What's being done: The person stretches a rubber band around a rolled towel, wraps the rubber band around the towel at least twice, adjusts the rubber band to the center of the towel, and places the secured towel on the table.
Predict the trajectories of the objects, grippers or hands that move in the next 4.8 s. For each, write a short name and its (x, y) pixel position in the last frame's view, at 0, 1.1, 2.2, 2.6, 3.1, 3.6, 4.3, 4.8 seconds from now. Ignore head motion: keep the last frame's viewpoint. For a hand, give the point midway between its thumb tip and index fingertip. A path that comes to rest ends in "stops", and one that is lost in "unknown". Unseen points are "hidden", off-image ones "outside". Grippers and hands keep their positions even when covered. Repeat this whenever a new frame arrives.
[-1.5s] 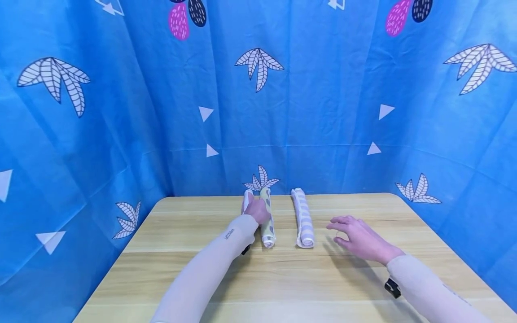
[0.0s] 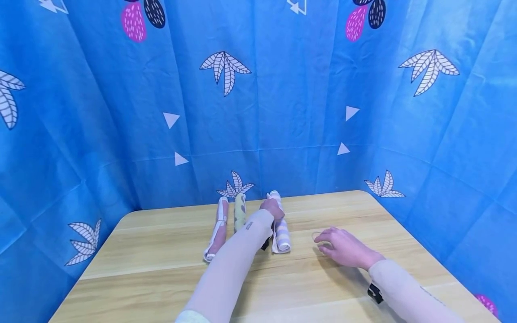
purple striped rolled towel: (279, 223) (278, 218) (268, 238) (259, 243) (256, 245) (256, 246) (255, 250) (255, 251)
left hand: (276, 211) (280, 204) (276, 225) (271, 235) (267, 239) (270, 239) (276, 238) (275, 239)

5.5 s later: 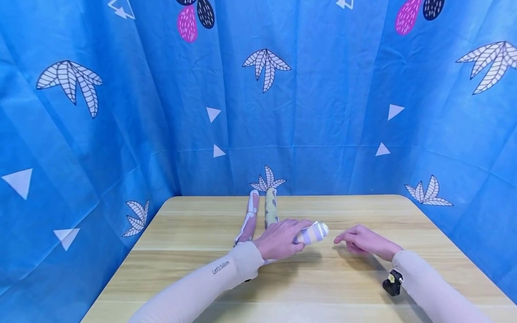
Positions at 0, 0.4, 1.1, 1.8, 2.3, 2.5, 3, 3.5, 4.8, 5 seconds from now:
purple striped rolled towel: (288, 242) (287, 243) (286, 243) (288, 244) (287, 244) (285, 244) (280, 243) (281, 249) (284, 262) (282, 263)
thin rubber band: (340, 245) (336, 233) (330, 228) (321, 230) (310, 234) (307, 235) (302, 227) (299, 227) (309, 236) (316, 231)
left hand: (307, 235) (305, 235) (303, 233) (304, 236) (307, 237) (304, 236) (295, 222) (296, 216) (302, 230) (303, 233)
right hand: (336, 241) (330, 234) (322, 230) (312, 229) (305, 233) (302, 232) (303, 227) (300, 242) (307, 235) (309, 226)

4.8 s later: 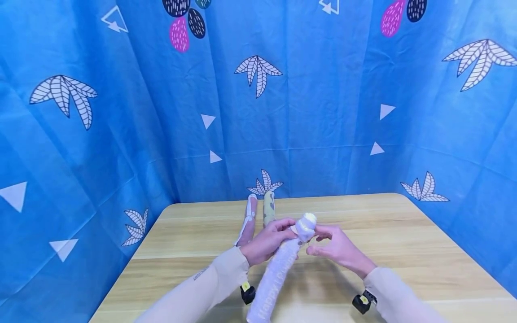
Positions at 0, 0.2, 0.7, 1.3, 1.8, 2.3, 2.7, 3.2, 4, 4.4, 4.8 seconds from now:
purple striped rolled towel: (282, 265) (280, 266) (275, 267) (275, 258) (278, 251) (278, 249) (278, 248) (279, 250) (281, 252) stops
left hand: (298, 232) (300, 235) (296, 237) (298, 233) (295, 236) (298, 239) (299, 243) (296, 249) (294, 251) (290, 253) (297, 252)

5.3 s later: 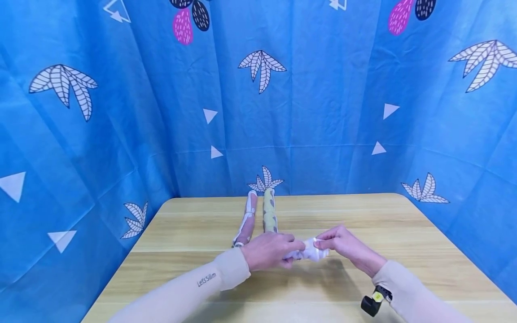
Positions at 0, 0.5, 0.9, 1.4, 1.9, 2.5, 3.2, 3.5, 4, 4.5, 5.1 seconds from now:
left hand: (293, 256) (292, 256) (291, 253) (297, 251) (296, 249) (297, 244) (298, 247) (303, 247) (295, 257) (292, 252) (288, 252)

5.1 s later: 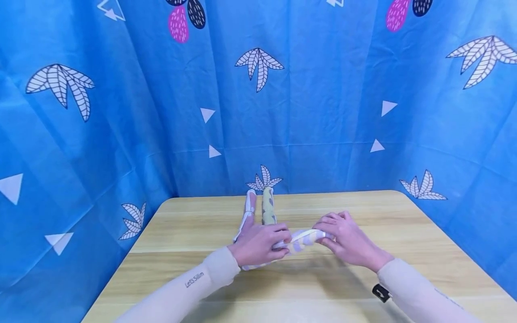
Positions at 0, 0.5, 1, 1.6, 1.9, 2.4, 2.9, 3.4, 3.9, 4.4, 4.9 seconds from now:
left hand: (286, 250) (295, 242) (289, 249) (291, 251) (291, 247) (293, 243) (286, 248) (287, 246) (294, 247) (286, 251) (285, 250)

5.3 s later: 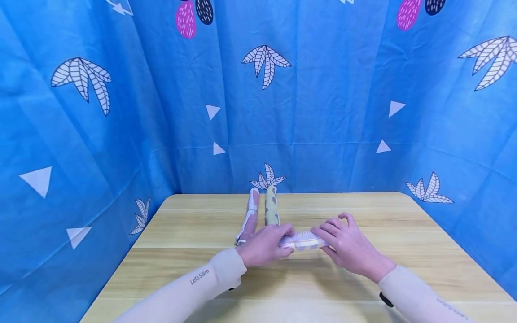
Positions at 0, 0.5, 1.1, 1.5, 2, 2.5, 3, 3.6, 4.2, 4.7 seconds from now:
right hand: (314, 241) (317, 239) (316, 243) (315, 237) (319, 236) stops

